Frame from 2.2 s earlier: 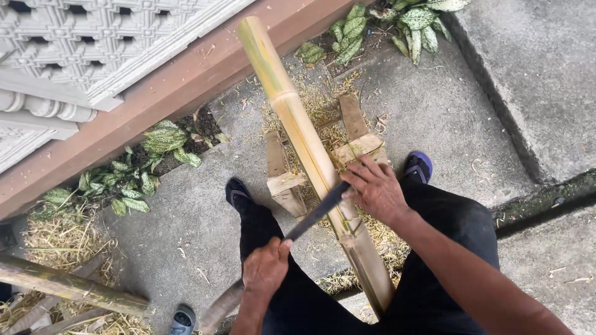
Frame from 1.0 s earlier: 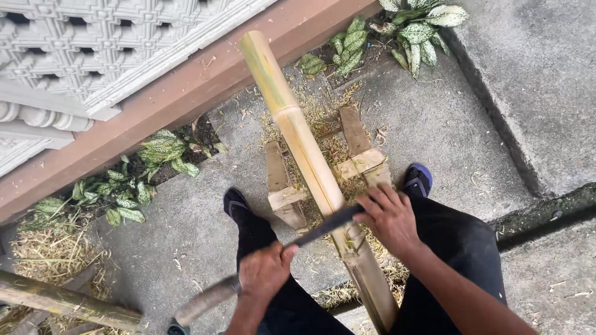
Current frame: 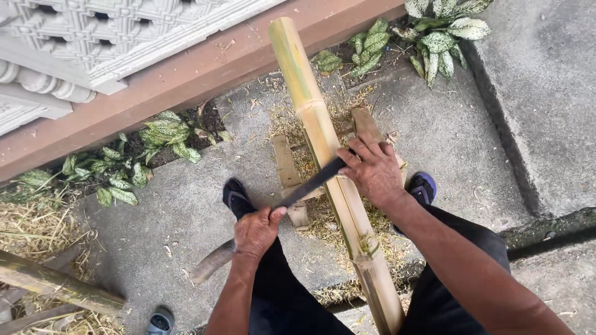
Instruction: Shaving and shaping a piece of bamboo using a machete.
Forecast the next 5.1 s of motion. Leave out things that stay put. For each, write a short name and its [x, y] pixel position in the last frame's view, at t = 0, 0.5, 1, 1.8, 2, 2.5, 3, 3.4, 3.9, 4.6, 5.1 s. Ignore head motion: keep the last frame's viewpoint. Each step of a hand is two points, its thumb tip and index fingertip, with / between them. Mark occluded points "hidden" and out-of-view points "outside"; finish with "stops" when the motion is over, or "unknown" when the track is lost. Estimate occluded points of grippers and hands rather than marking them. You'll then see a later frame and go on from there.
machete with wooden handle: [282, 205] [286, 204] [278, 189] [302, 244] [299, 239] [295, 234] [311, 272] [309, 264] [304, 260] [310, 265] [307, 249]
left hand: [285, 208]/[272, 219] [288, 212]/[275, 218] [281, 191]/[270, 207] [307, 253]/[292, 265] [303, 245]/[290, 255] [299, 235]/[286, 244] [313, 275]/[298, 286] [314, 267]/[298, 280] [306, 260]/[291, 275] [311, 264]/[299, 272] [314, 256]/[301, 264]
right hand: [339, 173]/[338, 152] [341, 166]/[336, 147] [340, 145]/[338, 123] [365, 209]/[364, 187] [359, 205]/[359, 183] [352, 189]/[351, 170] [376, 240]/[373, 218] [373, 225]/[373, 203] [368, 216]/[364, 195] [376, 227]/[376, 208] [372, 215]/[374, 197]

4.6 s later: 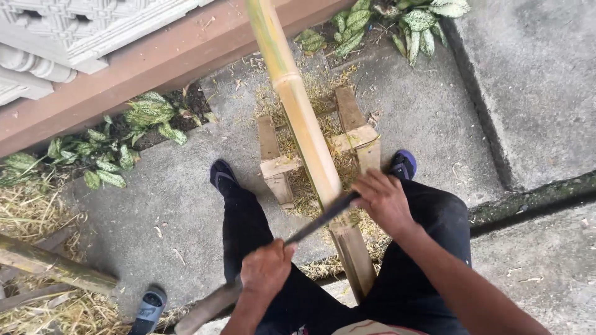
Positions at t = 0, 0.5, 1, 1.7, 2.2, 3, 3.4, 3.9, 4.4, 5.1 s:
machete with wooden handle: [291, 241] [289, 227] [293, 235] [284, 226] [259, 120] [293, 233] [288, 222] [290, 218] [279, 218] [271, 209]
left hand: [292, 240]/[281, 248] [295, 233]/[283, 242] [294, 230]/[284, 236] [289, 240]/[276, 245] [262, 128]/[253, 141] [295, 236]/[281, 245] [289, 226]/[276, 234] [291, 224]/[279, 235] [283, 224]/[272, 230] [275, 213]/[265, 219]
right hand: [354, 207]/[354, 188] [351, 195]/[353, 178] [353, 205]/[355, 185] [346, 213]/[345, 197] [316, 78]/[313, 62] [354, 199]/[354, 180] [351, 194]/[352, 174] [349, 197]/[347, 179] [332, 198]/[331, 180] [331, 194]/[325, 183]

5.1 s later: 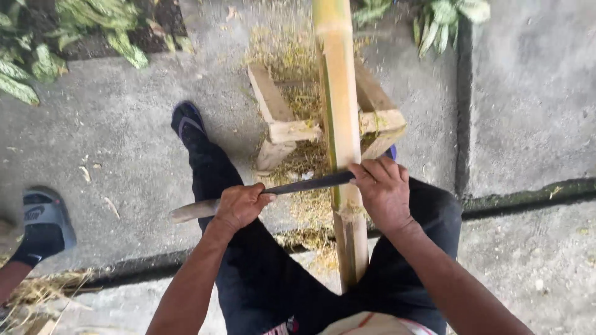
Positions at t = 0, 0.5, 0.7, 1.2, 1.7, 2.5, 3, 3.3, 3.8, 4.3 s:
machete with wooden handle: [277, 191] [276, 199] [282, 218] [289, 212] [281, 206] [295, 227] [320, 187] [319, 203] [317, 196] [309, 188]
left hand: [276, 195]/[259, 199] [274, 204]/[256, 206] [276, 222]/[262, 222] [293, 221]/[275, 226] [283, 215]/[266, 221] [301, 232]/[280, 230] [314, 196]/[298, 206] [313, 208]/[303, 214] [314, 201]/[299, 210] [308, 211]/[293, 215]
right hand: [355, 188]/[353, 175] [361, 198]/[357, 184] [369, 203]/[361, 190] [450, 194]/[484, 173] [447, 200]/[469, 186] [448, 197]/[463, 183] [465, 193]/[470, 179] [462, 186]/[466, 175] [461, 188]/[462, 177] [469, 189]/[464, 175]

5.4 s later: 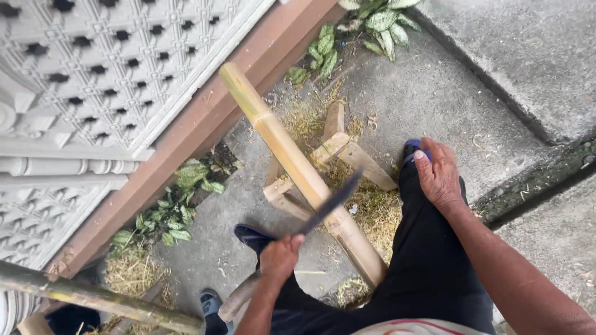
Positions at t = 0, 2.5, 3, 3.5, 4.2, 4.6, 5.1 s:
machete with wooden handle: [303, 232] [248, 329] [295, 216] [287, 202] [270, 141] [270, 138] [270, 131]
left hand: [293, 227]/[284, 234] outside [295, 226]/[288, 218] [277, 230]/[255, 211] [247, 168]/[238, 172] [248, 164]/[239, 167] [252, 163]/[243, 166]
right hand: [417, 152]/[424, 138] [320, 267]/[326, 256] [327, 150]/[330, 156] [348, 132]/[347, 139] [330, 76]/[328, 86] [329, 70]/[327, 82] [330, 64]/[328, 73]

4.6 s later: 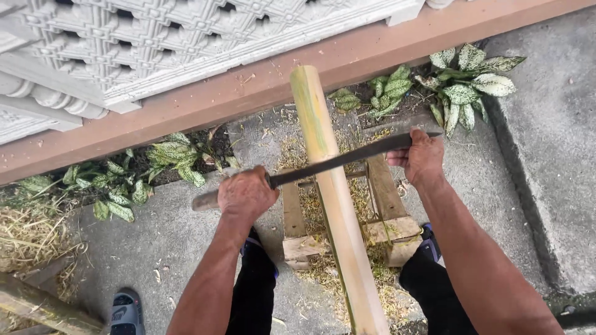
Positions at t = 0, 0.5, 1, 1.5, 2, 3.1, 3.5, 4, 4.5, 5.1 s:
machete with wooden handle: [314, 169] [315, 160] [322, 161] [322, 162] [324, 155] [315, 187] [318, 165] [331, 182] [337, 154] [334, 156]
left hand: [275, 190]/[260, 187] [278, 188]/[264, 186] [282, 183]/[269, 186] [286, 187]/[273, 184] [289, 184]/[276, 184] [269, 191]/[259, 195] [276, 173]/[264, 181] [283, 203]/[271, 196] [288, 189]/[279, 181] [288, 185]/[284, 182]
right hand: [416, 127]/[404, 137] [420, 120]/[411, 127] [428, 118]/[410, 123] [430, 114]/[414, 120] [418, 101]/[406, 112] [415, 147]/[403, 154] [418, 120]/[405, 129] [433, 126]/[415, 138] [432, 99]/[417, 114] [413, 97]/[405, 102]

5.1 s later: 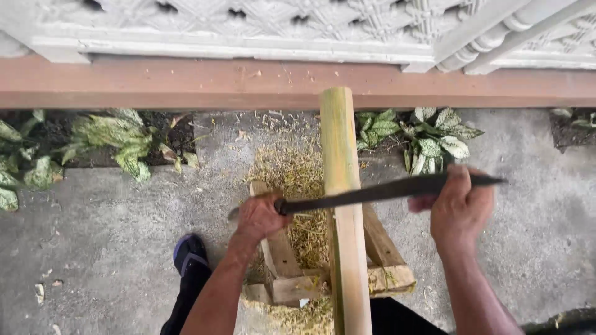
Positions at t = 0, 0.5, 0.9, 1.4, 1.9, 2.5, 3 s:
machete with wooden handle: [354, 197] [335, 197] [314, 202] [313, 196] [318, 180] [209, 237] [215, 269]
left hand: [288, 214]/[283, 209] [278, 213]/[265, 212] [274, 203]/[265, 203] [283, 203]/[270, 206] [275, 210]/[259, 205] [249, 327]/outside [256, 331]/outside
right hand: [457, 167]/[442, 167] [441, 178]/[422, 184] [404, 181]/[390, 185] [389, 193]/[378, 189] [407, 160]/[395, 155] [328, 103]/[357, 85] [327, 201]/[357, 176]

